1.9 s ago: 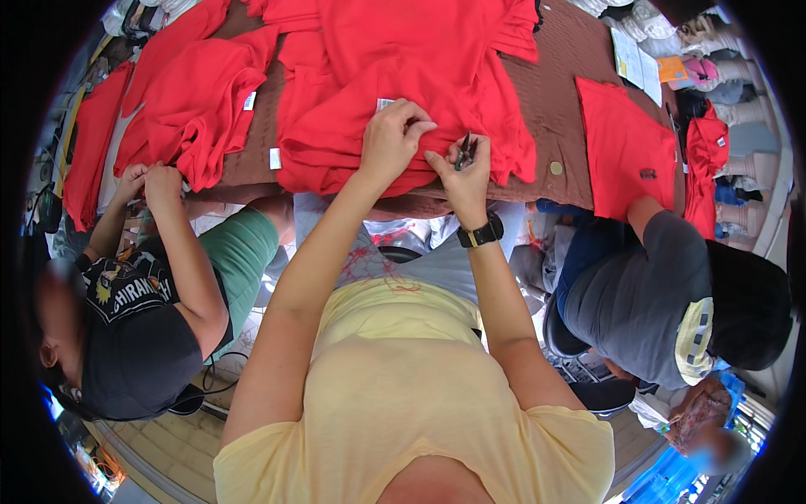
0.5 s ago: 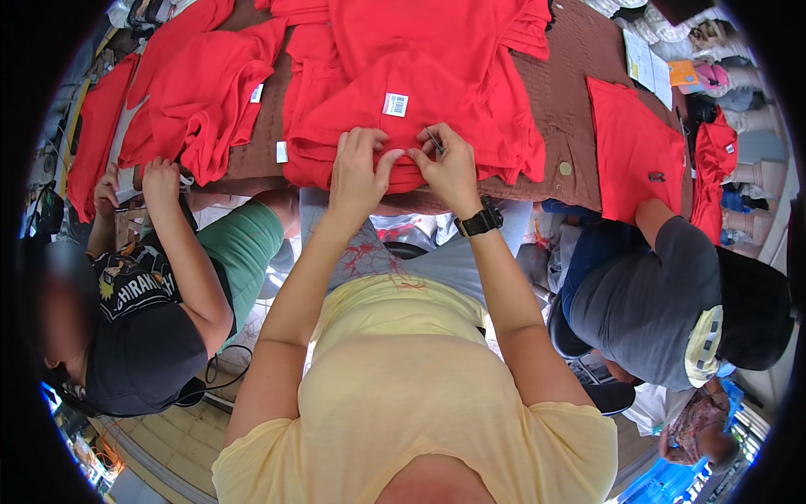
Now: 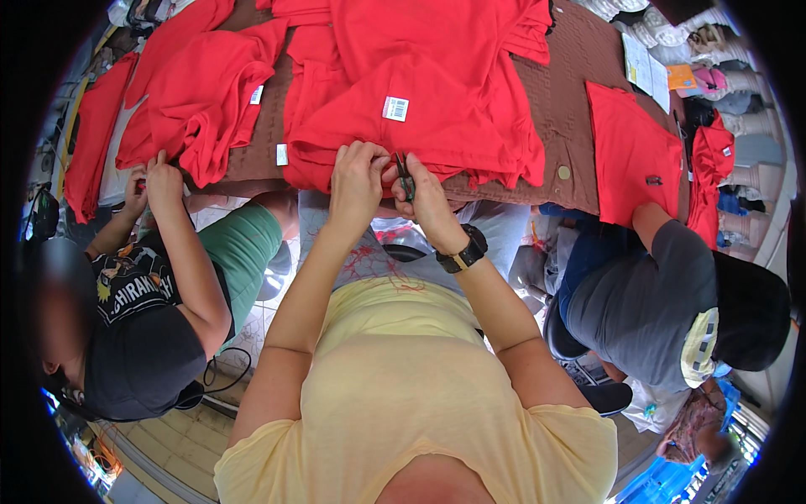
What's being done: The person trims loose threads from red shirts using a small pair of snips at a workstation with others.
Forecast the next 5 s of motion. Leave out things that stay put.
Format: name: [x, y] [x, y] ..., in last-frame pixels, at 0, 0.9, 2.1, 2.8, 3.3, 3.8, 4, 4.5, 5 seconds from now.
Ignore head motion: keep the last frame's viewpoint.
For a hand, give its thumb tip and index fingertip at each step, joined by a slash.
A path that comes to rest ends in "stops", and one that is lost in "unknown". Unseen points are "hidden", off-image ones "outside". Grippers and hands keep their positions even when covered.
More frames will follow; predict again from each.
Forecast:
small black thread snips: [405, 178] [431, 161] [426, 151] [420, 152] [411, 159] [393, 163] [404, 160] [433, 153] [432, 155]
right hand: [413, 153]/[390, 180] [433, 133]/[418, 166] [432, 126]/[415, 151] [423, 130]/[407, 159] [409, 138]/[399, 170] [385, 145]/[394, 174] [384, 147]/[394, 175] [427, 126]/[414, 150] [430, 124]/[415, 152]

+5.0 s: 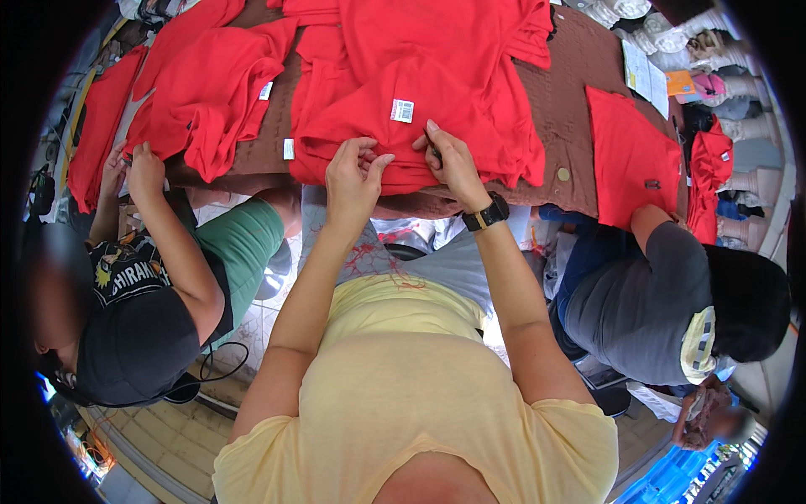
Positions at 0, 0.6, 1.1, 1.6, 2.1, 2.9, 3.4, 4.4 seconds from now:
small black thread snips: [435, 152] [433, 152] [434, 152] [428, 152] [393, 165] [439, 142] [435, 146] [425, 153]
left hand: [386, 154]/[376, 144] [392, 147]/[383, 141] [380, 148]/[372, 145] [372, 154]/[367, 156] [374, 158]/[371, 159] [385, 154]/[377, 151] [372, 161]/[371, 159] [384, 180]/[369, 173]
right hand: [433, 123]/[418, 150] [431, 123]/[416, 150] [432, 122]/[416, 149] [425, 127]/[412, 156] [387, 148]/[393, 180] [417, 146]/[417, 145] [406, 147]/[406, 165] [408, 154]/[415, 152]

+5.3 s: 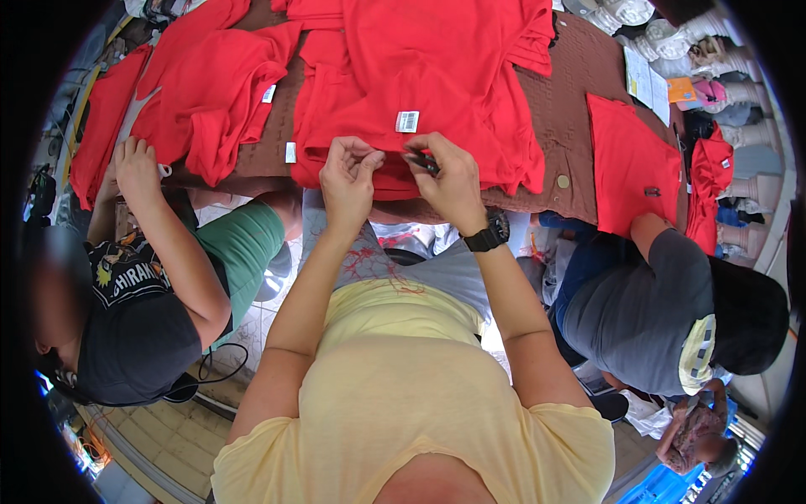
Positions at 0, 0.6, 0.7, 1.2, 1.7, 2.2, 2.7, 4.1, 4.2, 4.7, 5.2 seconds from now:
small black thread snips: [424, 161] [446, 131] [447, 130] [443, 170] [425, 170] [434, 163] [434, 168] [469, 130] [469, 133] [470, 147] [509, 179]
red shirt with white barcode label: [418, 93] [422, 85] [421, 86] [423, 88] [424, 89] [423, 88] [423, 90] [424, 88] [424, 89] [425, 93] [416, 110]
left hand: [379, 152]/[368, 144] [410, 141]/[407, 134] [409, 138]/[407, 131] [409, 137]/[415, 135] [408, 143]/[413, 143] [405, 161]/[405, 160] [402, 178]/[403, 175] [423, 148]/[421, 140] [417, 146]/[414, 140] [391, 178]/[391, 155] [317, 187]/[318, 184]
right hand: [408, 163]/[413, 146] [426, 125]/[422, 144] [428, 125]/[427, 146] [453, 141]/[425, 164] [427, 141]/[415, 167] [439, 141]/[423, 164] [432, 146]/[426, 173] [445, 125]/[450, 133] [445, 128]/[450, 136] [434, 154]/[446, 148] [498, 180]/[505, 164]

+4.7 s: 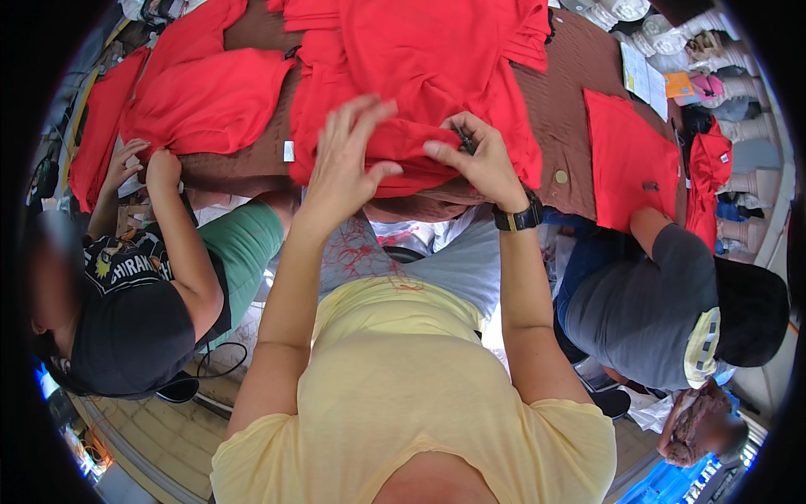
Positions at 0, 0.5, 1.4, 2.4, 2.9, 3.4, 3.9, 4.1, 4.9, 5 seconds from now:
small black thread snips: [465, 137] [505, 169] [632, 33] [558, 41] [414, 142] [361, 144] [373, 140] [365, 150] [349, 149] [353, 151]
red shirt with white barcode label: [419, 86] [411, 102] [433, 52] [429, 57] [426, 85] [421, 86] stops
left hand: [388, 170]/[387, 147] [314, 179]/[315, 175] [322, 50]/[321, 39] [303, 73]/[306, 63] [352, 152]/[342, 132] [337, 149]/[330, 145] [332, 148]/[324, 149] [328, 142]/[324, 144] [332, 147]/[330, 146] [333, 155]/[331, 152]
right hand: [429, 145]/[441, 139] [494, 171]/[500, 154] [607, 14]/[612, 11] [528, 41]/[529, 24] [393, 148]/[398, 136] [352, 150]/[360, 127] [361, 140]/[367, 128] [353, 150]/[360, 140] [349, 153]/[354, 148] [352, 153]/[358, 147]

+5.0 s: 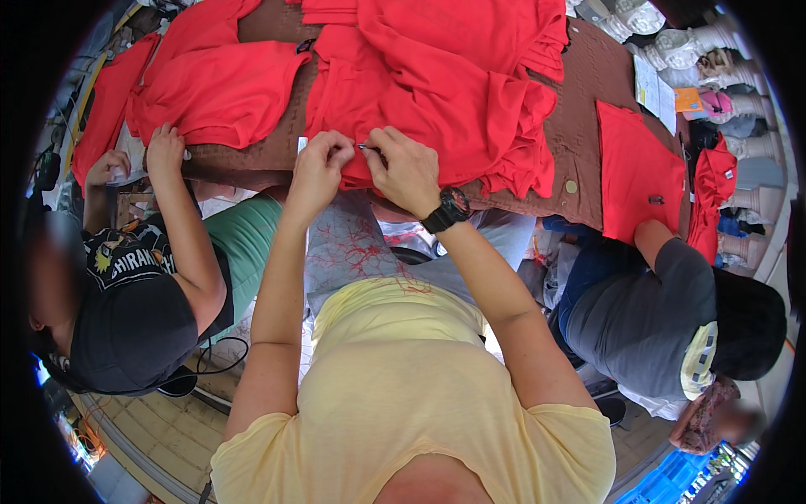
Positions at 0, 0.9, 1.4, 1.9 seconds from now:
small black thread snips: [371, 150] [377, 140] [395, 140] [401, 185]
left hand: [350, 153]/[347, 149] [353, 122]/[352, 126] [344, 176]/[339, 173] [313, 212]/[311, 198]
right hand: [370, 151]/[376, 146] [373, 143]/[380, 140] [385, 142]/[395, 137] [395, 189]/[397, 172]

